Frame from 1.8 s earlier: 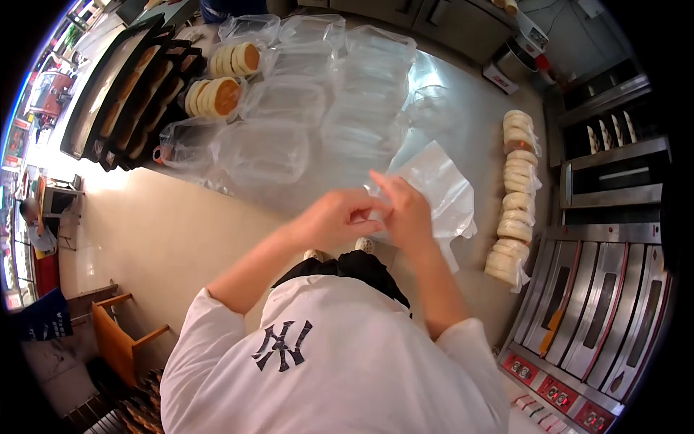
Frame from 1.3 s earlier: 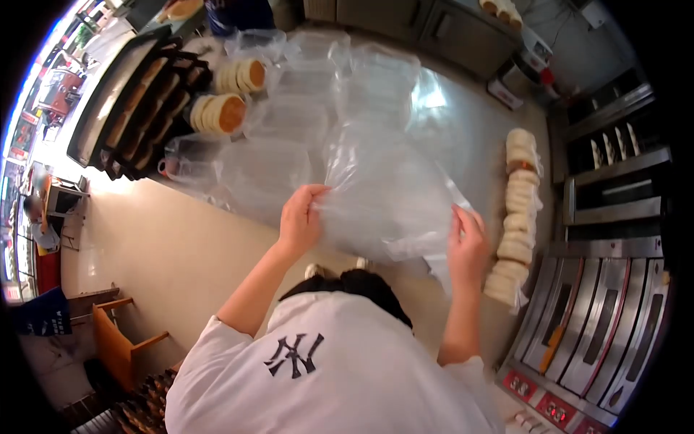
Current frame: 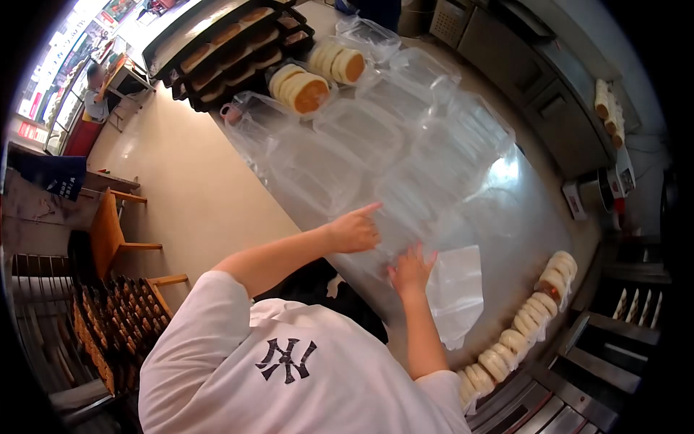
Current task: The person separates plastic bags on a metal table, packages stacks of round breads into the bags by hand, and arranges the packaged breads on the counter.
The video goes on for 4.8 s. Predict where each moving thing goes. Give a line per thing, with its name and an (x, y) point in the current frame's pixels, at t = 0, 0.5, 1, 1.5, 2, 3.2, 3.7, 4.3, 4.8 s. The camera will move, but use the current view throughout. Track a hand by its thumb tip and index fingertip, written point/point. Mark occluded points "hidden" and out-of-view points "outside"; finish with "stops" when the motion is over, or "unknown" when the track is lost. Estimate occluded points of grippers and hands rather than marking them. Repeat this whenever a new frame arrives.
clear bag of stacked round breads: (299, 89) (299, 89) (293, 83) (267, 45) (276, 121) (429, 343) (433, 350) (425, 337) (411, 322)
left hand: (363, 242)/(361, 238) (264, 73)/(264, 70) (271, 62)/(272, 64) (260, 25)/(274, 26) (241, 92)/(307, 95) (416, 363)/(427, 358) (438, 352)/(431, 353) (416, 341)/(425, 344) (388, 310)/(382, 309)
right hand: (391, 270)/(398, 261) (310, 101)/(313, 104) (315, 97)/(320, 100) (303, 39)/(298, 41) (321, 99)/(382, 86) (430, 362)/(440, 355) (441, 364)/(444, 370) (422, 342)/(435, 329) (444, 333)/(446, 338)

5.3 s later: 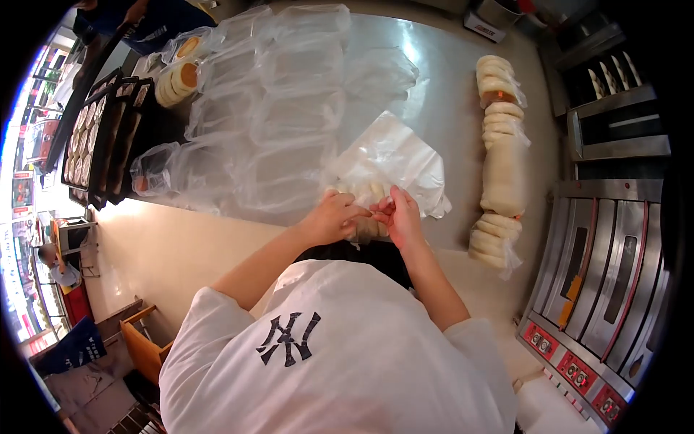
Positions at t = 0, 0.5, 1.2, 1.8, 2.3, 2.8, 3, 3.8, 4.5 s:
clear bag of stacked round breads: (367, 213) (367, 212) (362, 214) (357, 214) (355, 217) (343, 216) (346, 216) (332, 233) (336, 229)
left hand: (356, 222)/(364, 215) (357, 218)/(355, 213) (347, 224)/(342, 222) (346, 222)/(342, 219) (346, 214)/(339, 208) (341, 215)/(337, 198) (349, 232)/(352, 222) (352, 231)/(351, 227) (348, 245)/(347, 239)
right hand: (394, 185)/(389, 196) (368, 213)/(378, 203) (354, 239)/(360, 236) (350, 237)/(354, 235) (354, 230)/(352, 222) (350, 233)/(355, 229) (350, 232)/(354, 227) (338, 227)/(338, 202) (351, 230)/(347, 220)

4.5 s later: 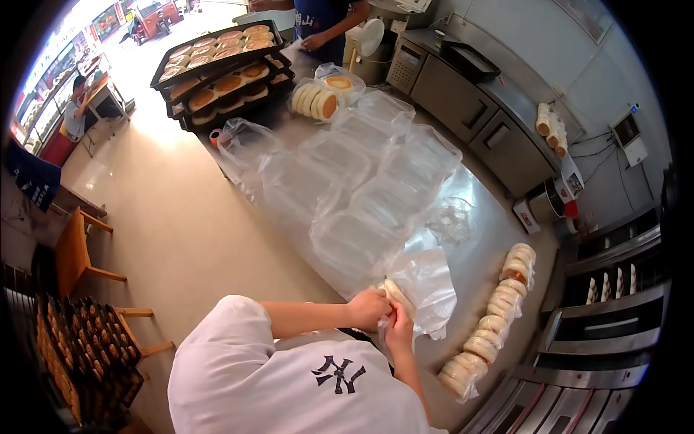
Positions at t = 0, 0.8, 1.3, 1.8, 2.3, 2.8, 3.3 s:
clear bag of stacked round breads: (391, 303) (384, 300) (400, 305) (515, 235) (518, 223) (521, 218) (523, 215)
left hand: (380, 320)/(382, 315) (370, 296)/(368, 306) (393, 304)/(386, 290) (512, 232)/(502, 227) (514, 219)/(498, 215) (484, 271)/(481, 267) (441, 282)/(437, 273)
right hand: (395, 310)/(396, 302) (391, 308)/(392, 311) (396, 316)/(402, 317) (512, 247)/(522, 243) (520, 228)/(526, 229) (507, 228)/(516, 213) (503, 232)/(518, 215)

